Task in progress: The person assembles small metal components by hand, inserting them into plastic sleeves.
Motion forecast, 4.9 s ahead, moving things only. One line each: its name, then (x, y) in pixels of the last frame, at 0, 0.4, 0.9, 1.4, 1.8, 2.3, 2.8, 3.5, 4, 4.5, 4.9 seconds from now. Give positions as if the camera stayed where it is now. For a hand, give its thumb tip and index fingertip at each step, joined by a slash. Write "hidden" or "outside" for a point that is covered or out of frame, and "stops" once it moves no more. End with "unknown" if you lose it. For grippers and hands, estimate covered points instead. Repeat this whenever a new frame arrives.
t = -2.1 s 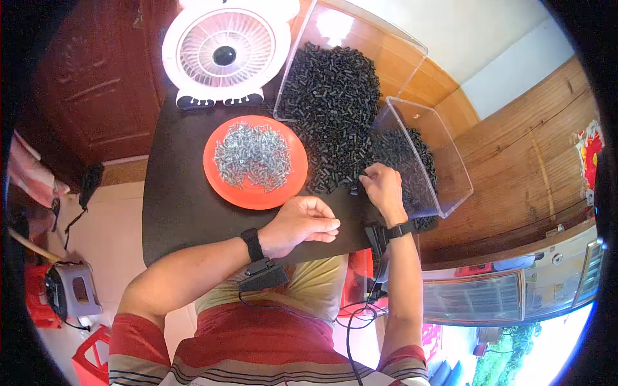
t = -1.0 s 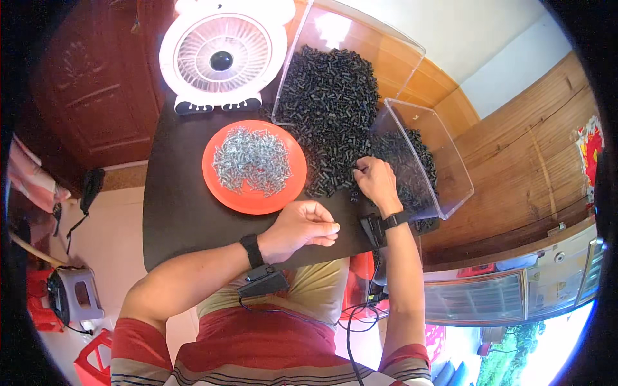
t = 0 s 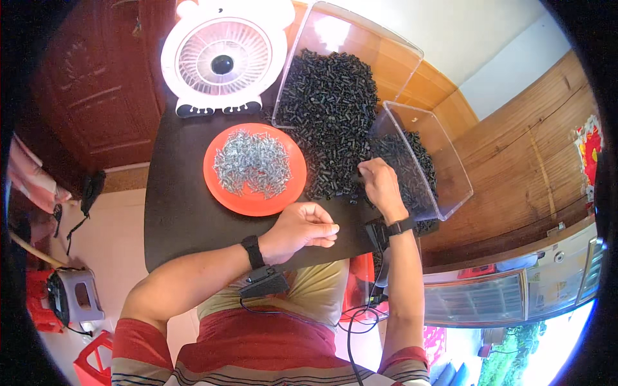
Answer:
small black plastic sleeve: hidden hidden hidden hidden hidden hidden (355, 176) (347, 212) (340, 224) stops
right hand: (364, 171)/(363, 166) (361, 179)/(363, 173) (358, 174)/(358, 166) (359, 177)/(358, 170) (363, 174)/(362, 165) (352, 179)/(352, 170) (358, 178)/(356, 174) (352, 214)/(350, 210) (345, 226)/(342, 224) (347, 224)/(344, 219) (341, 229)/(338, 219)

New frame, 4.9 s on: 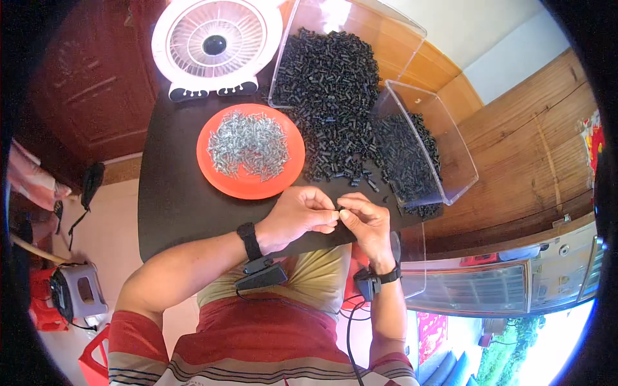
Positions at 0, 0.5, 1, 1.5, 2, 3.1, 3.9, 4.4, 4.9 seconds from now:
small black plastic sleeve: (340, 209) (347, 206) (345, 207) (338, 211) (338, 216) (338, 220) (339, 219) (338, 223) (337, 224)
left hand: (336, 213)/(332, 211) (337, 212)/(331, 211) (336, 212)/(332, 211) (336, 215)/(331, 210) (335, 218)/(330, 214) (336, 225)/(327, 219) stops
right hand: (341, 213)/(338, 202) (353, 206)/(348, 196) (348, 211)/(345, 202) (341, 215)/(339, 209) (343, 216)/(339, 215) (339, 219)/(336, 221) (342, 220)/(339, 220) (340, 223)/(338, 224) (338, 225)/(334, 224)

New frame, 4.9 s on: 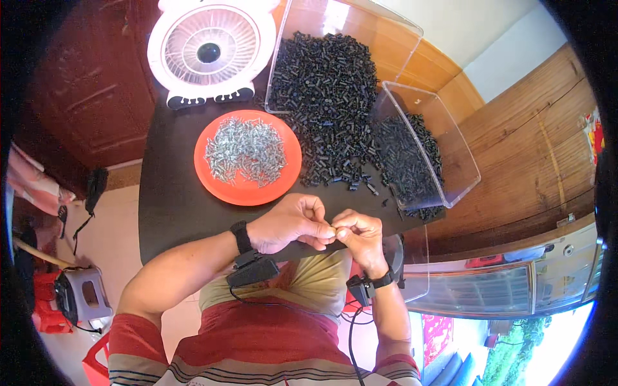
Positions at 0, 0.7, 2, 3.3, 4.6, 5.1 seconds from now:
left hand: (331, 229)/(320, 223) (330, 228)/(319, 221) (328, 214)/(314, 210) (328, 205)/(324, 207) (327, 205)/(325, 207) unknown
right hand: (336, 230)/(332, 228) (340, 228)/(340, 226) (325, 229)/(340, 209) (459, 162)/(468, 157) (352, 175)/(353, 169) (357, 177)/(356, 175)

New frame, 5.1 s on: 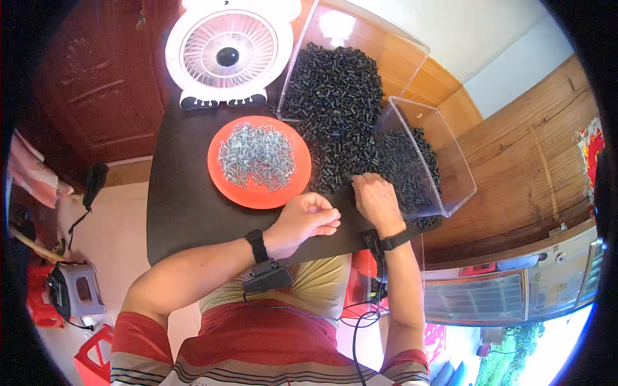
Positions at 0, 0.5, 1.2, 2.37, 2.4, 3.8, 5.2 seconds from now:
right hand: (361, 186)/(360, 184) (361, 183)/(358, 172) (341, 218)/(342, 212) (338, 230)/(344, 215) (338, 231)/(344, 215) (378, 169)/(376, 155) (371, 161)/(372, 151)

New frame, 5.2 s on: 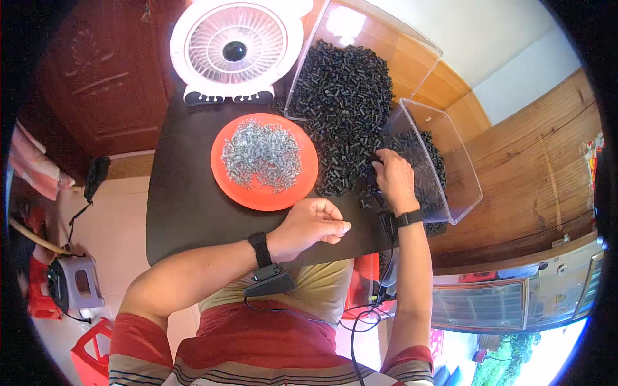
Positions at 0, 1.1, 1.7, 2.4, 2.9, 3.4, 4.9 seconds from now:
small black plastic sleeve: hidden hidden hidden hidden hidden (376, 169) (346, 219)
right hand: (378, 164)/(380, 155) (378, 170)/(379, 165) (373, 165)/(374, 157) (374, 164)/(374, 160) (374, 161)/(374, 159) (379, 170)/(376, 171) (349, 225)/(345, 220)

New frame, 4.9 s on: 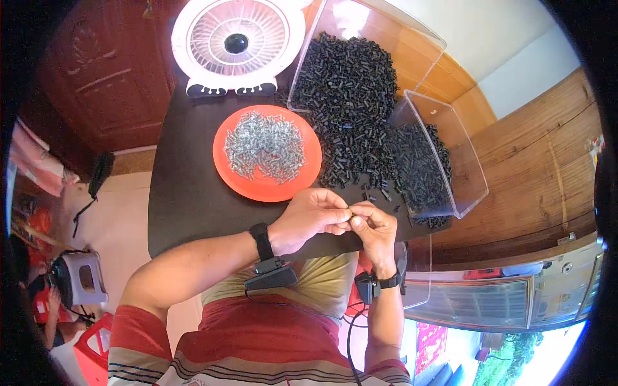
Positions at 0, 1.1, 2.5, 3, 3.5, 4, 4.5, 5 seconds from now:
small silver metal pin: hidden hidden hidden hidden hidden (302, 149) (346, 191) (347, 203)
left hand: (347, 213)/(346, 211) (347, 211)/(345, 209) (350, 224)/(348, 222) (350, 224)/(348, 221) (349, 224)/(347, 220) (347, 220)/(348, 215) (340, 196)/(346, 201) (341, 201)/(347, 210)
right hand: (353, 217)/(349, 212) (374, 198)/(375, 192) (309, 159)/(306, 153) (306, 158)/(304, 155) (297, 154)/(297, 149) (306, 153)/(309, 146) (348, 186)/(355, 182) (352, 206)/(352, 203)

